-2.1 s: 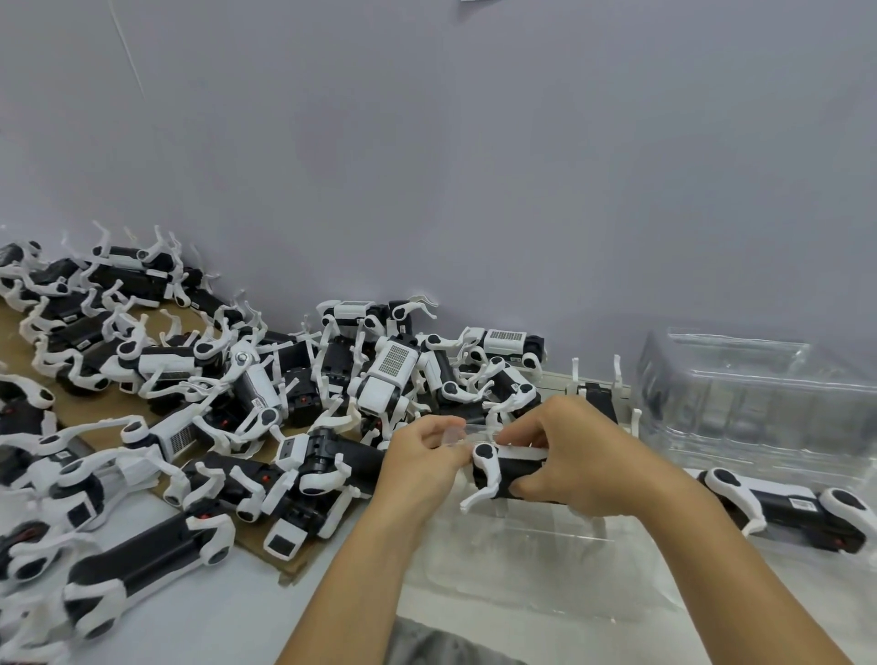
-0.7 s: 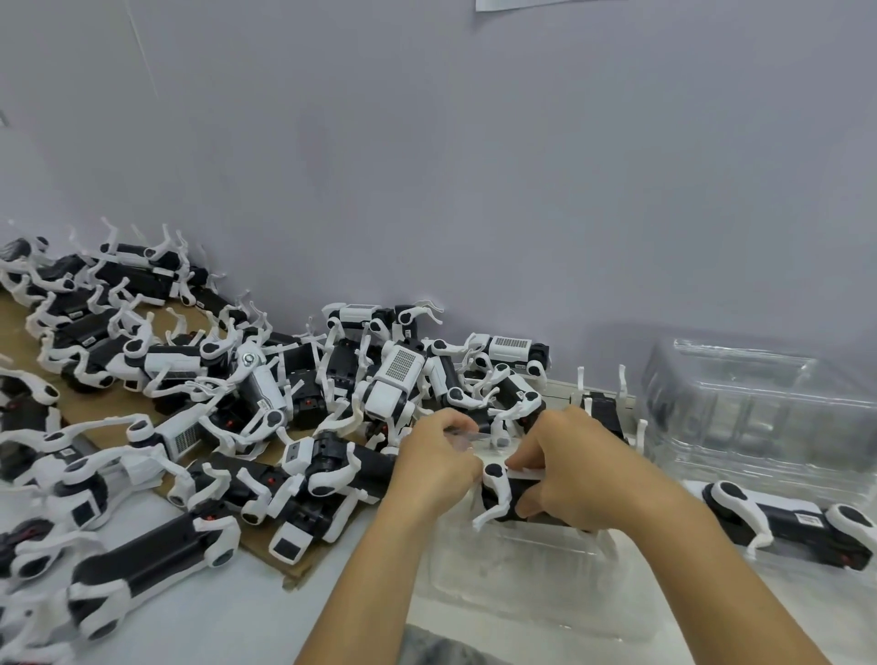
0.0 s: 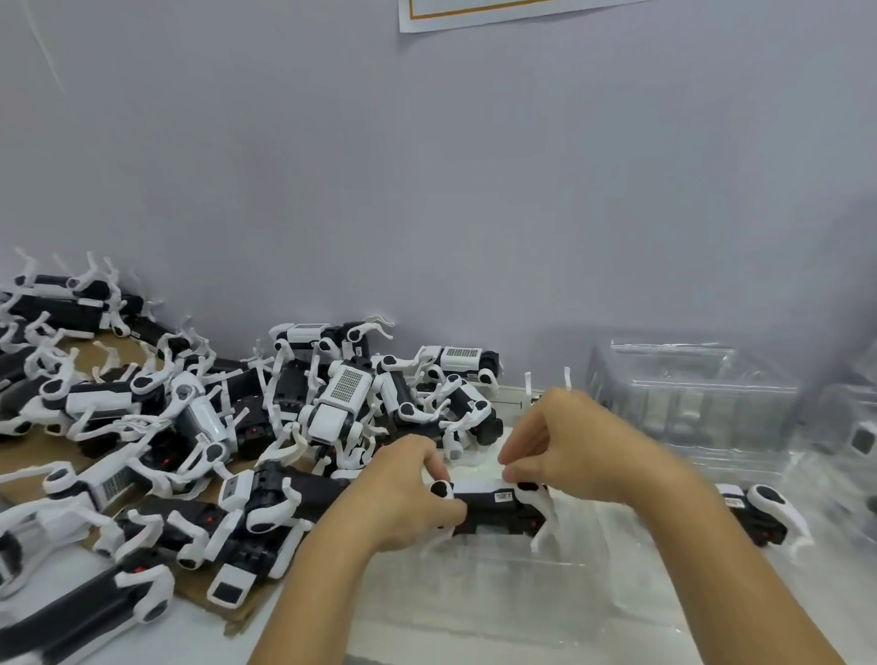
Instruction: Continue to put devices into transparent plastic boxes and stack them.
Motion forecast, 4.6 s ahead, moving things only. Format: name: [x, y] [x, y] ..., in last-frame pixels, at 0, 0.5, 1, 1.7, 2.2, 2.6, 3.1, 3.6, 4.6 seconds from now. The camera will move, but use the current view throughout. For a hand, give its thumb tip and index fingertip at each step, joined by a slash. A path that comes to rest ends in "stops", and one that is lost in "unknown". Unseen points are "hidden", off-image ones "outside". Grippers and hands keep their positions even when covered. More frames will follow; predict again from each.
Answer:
left hand: [461, 499]/[444, 475] [460, 501]/[444, 478] [467, 496]/[450, 474] [468, 508]/[456, 480] [462, 514]/[449, 488] [445, 468]/[451, 478] [433, 469]/[453, 479] [441, 472]/[458, 485] [461, 475]/[441, 477]
right hand: [499, 476]/[498, 468] [516, 486]/[537, 481] [523, 498]/[543, 488] [528, 509]/[540, 490] [532, 509]/[538, 490] [456, 537]/[436, 479] [445, 531]/[431, 476] [448, 528]/[431, 474] [517, 491]/[532, 466]

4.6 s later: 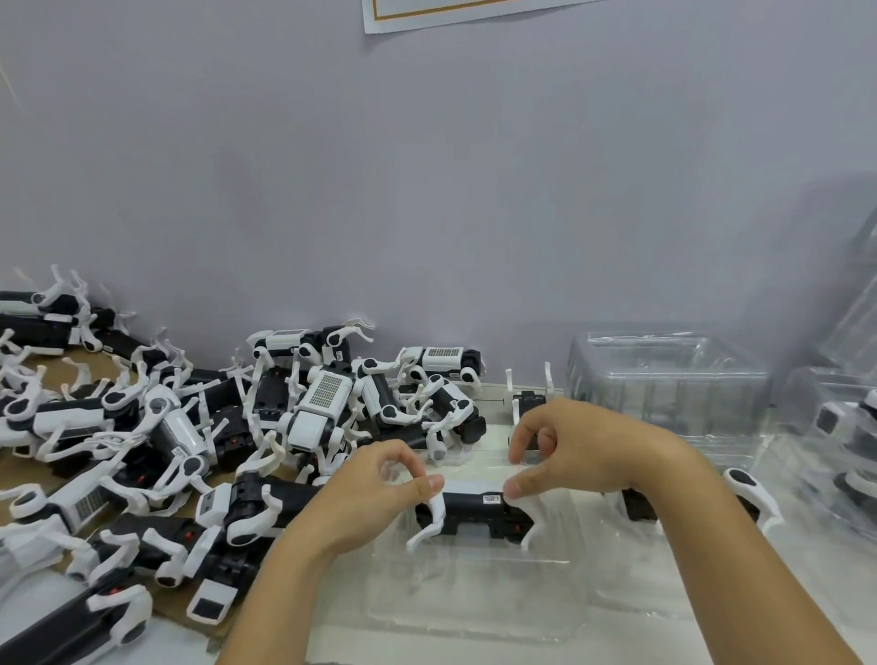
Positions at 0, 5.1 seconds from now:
black and white robot dog toy: [474, 511] outside

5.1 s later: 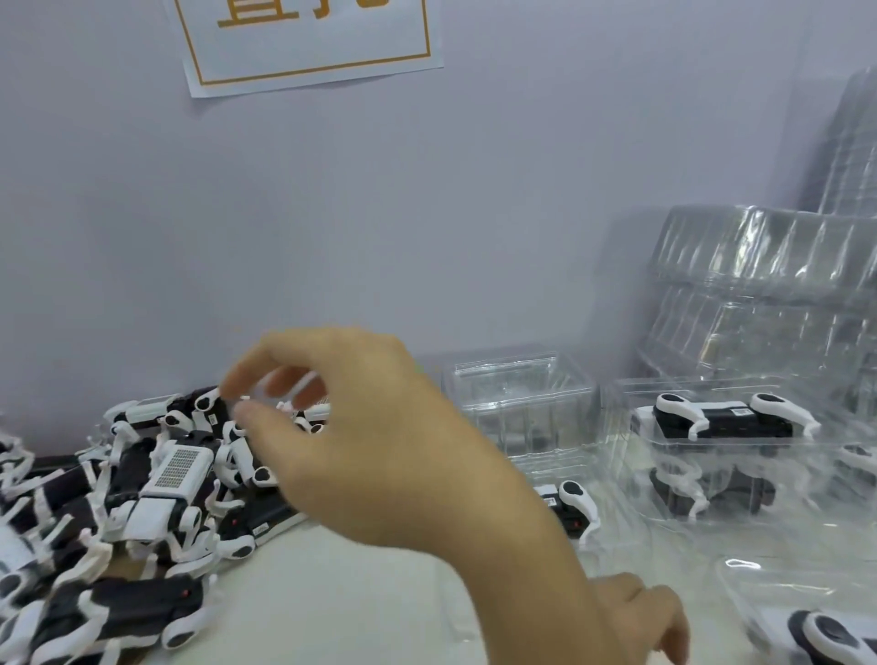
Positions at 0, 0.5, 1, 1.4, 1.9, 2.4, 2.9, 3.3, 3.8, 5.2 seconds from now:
clear plastic tray: [518, 387] [501, 392] [510, 391] [504, 389] [505, 390] [499, 389] [500, 389] [497, 382] [494, 345] [414, 243]
stack of clear plastic trays: [521, 414] [521, 414] [517, 421] [513, 422] [513, 421] [510, 426] [515, 425] [515, 425] [512, 424] [530, 385]

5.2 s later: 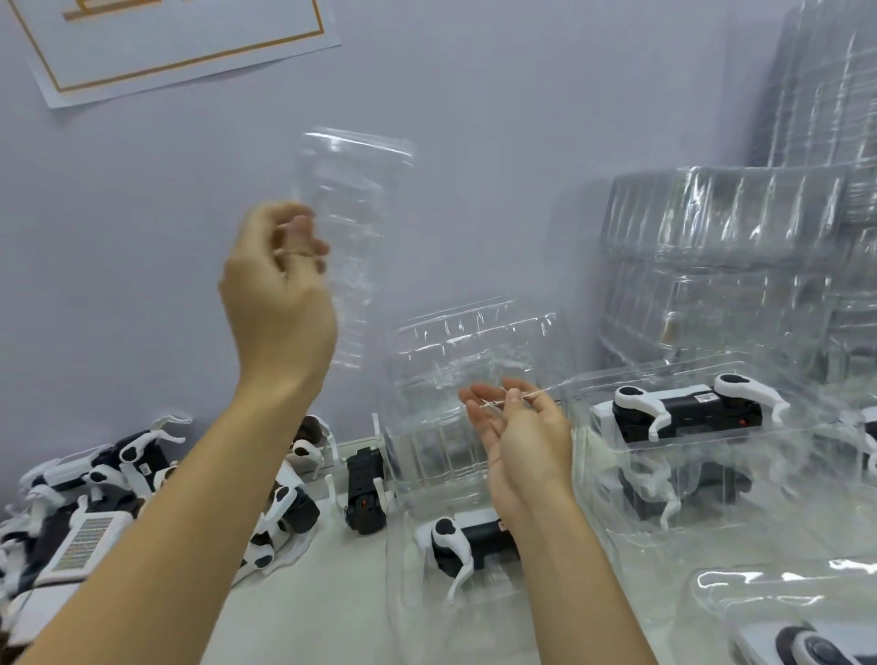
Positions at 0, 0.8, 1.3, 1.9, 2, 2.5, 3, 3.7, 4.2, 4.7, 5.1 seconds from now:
clear plastic tray: [343, 247] [158, 449] [130, 450] [54, 461] [85, 460] [201, 417] [51, 564] [110, 664] outside [167, 639] outside
stack of clear plastic trays: [477, 395] [452, 404] [453, 420] [459, 426] stops
left hand: [291, 215]/[317, 212] [117, 464]/[159, 443] [122, 462]/[160, 441] [201, 408]/[230, 407] [256, 417]/[273, 407] [253, 404]/[235, 380] [102, 470]/[115, 482] [105, 523]/[161, 535] [140, 542]/[143, 606] [106, 593]/[149, 598] [121, 630]/[150, 622]
right hand: [513, 392]/[497, 378] [469, 403]/[451, 433] [420, 409]/[418, 377] [354, 330]/[350, 322] [359, 317]/[365, 354] [393, 385]/[412, 353] [296, 446]/[325, 415] [334, 508]/[316, 497] [343, 544]/[309, 522] [361, 498]/[312, 505] [356, 495]/[302, 513]

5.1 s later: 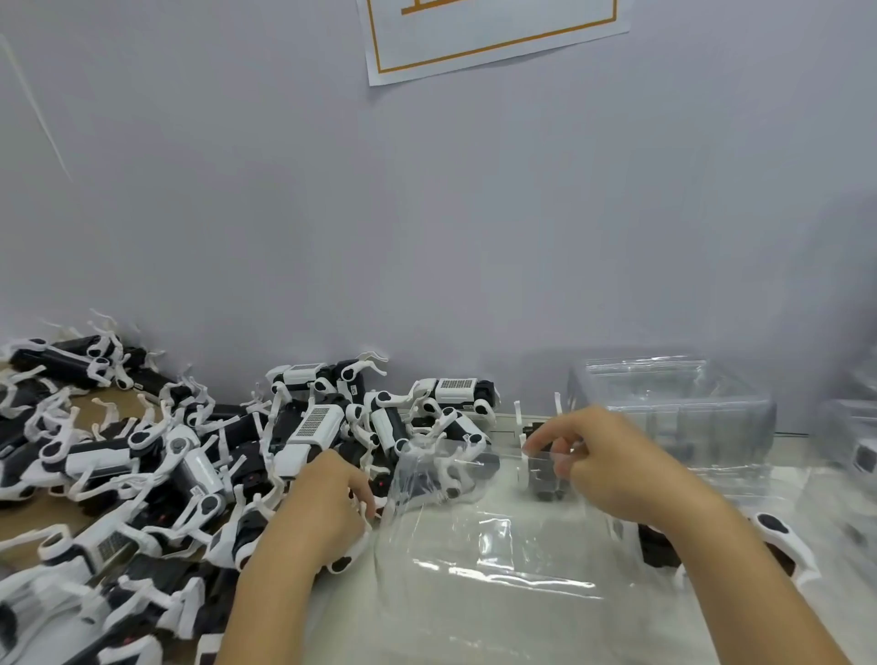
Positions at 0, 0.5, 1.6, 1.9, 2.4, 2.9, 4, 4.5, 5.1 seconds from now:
clear plastic tray: [486, 535] [469, 568] [480, 573] [480, 573] [480, 573] [480, 573] [480, 573] [480, 571] [477, 592]
black and white robot dog toy: [544, 459] [544, 459] [533, 424] [551, 399] [503, 411] [460, 398] [468, 416] [495, 419] [471, 484]
left hand: [359, 504]/[380, 506] [370, 481]/[391, 465] [456, 504]/[458, 479] [480, 493]/[464, 450] [472, 386]/[480, 362] [406, 359]/[437, 386] [423, 358]/[447, 366] [401, 463]/[417, 442] [407, 505]/[430, 478]
right hand: [569, 456]/[523, 457] [521, 455]/[510, 436] [513, 414]/[529, 382] [594, 359]/[589, 337] [562, 366]/[543, 355] [458, 431]/[469, 343] [456, 440]/[450, 415] [489, 423]/[491, 412] [452, 496]/[456, 470]

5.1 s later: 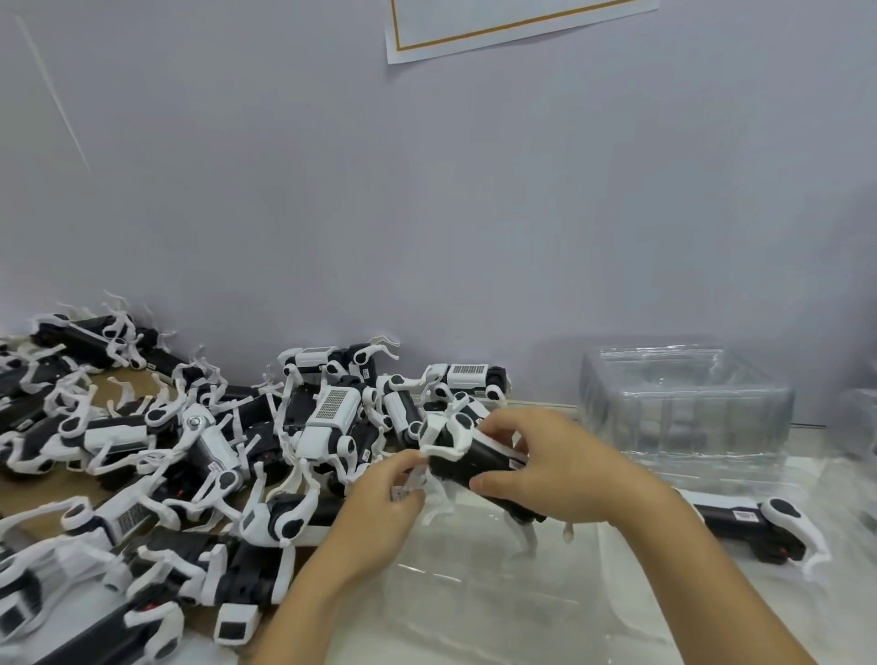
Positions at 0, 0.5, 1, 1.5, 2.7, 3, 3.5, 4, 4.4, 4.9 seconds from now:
black and white robot dog toy: [486, 466] [483, 492] [486, 492] [492, 492] [491, 504] [492, 509] stops
left hand: [421, 485]/[444, 460] [421, 487]/[447, 458] [431, 457]/[454, 461] [437, 463]/[457, 462] [429, 494]/[429, 456] [434, 505]/[433, 457] [435, 501]/[434, 458] [463, 494]/[458, 479] [466, 506]/[453, 493] [458, 506]/[450, 493]
right hand: [469, 476]/[473, 451] [461, 506]/[441, 456] [462, 507]/[442, 454] [473, 503]/[478, 488] [469, 518]/[464, 472] [473, 521]/[469, 474] [478, 525]/[474, 498] [469, 526]/[465, 485] [477, 533]/[467, 490] [527, 478]/[536, 481]

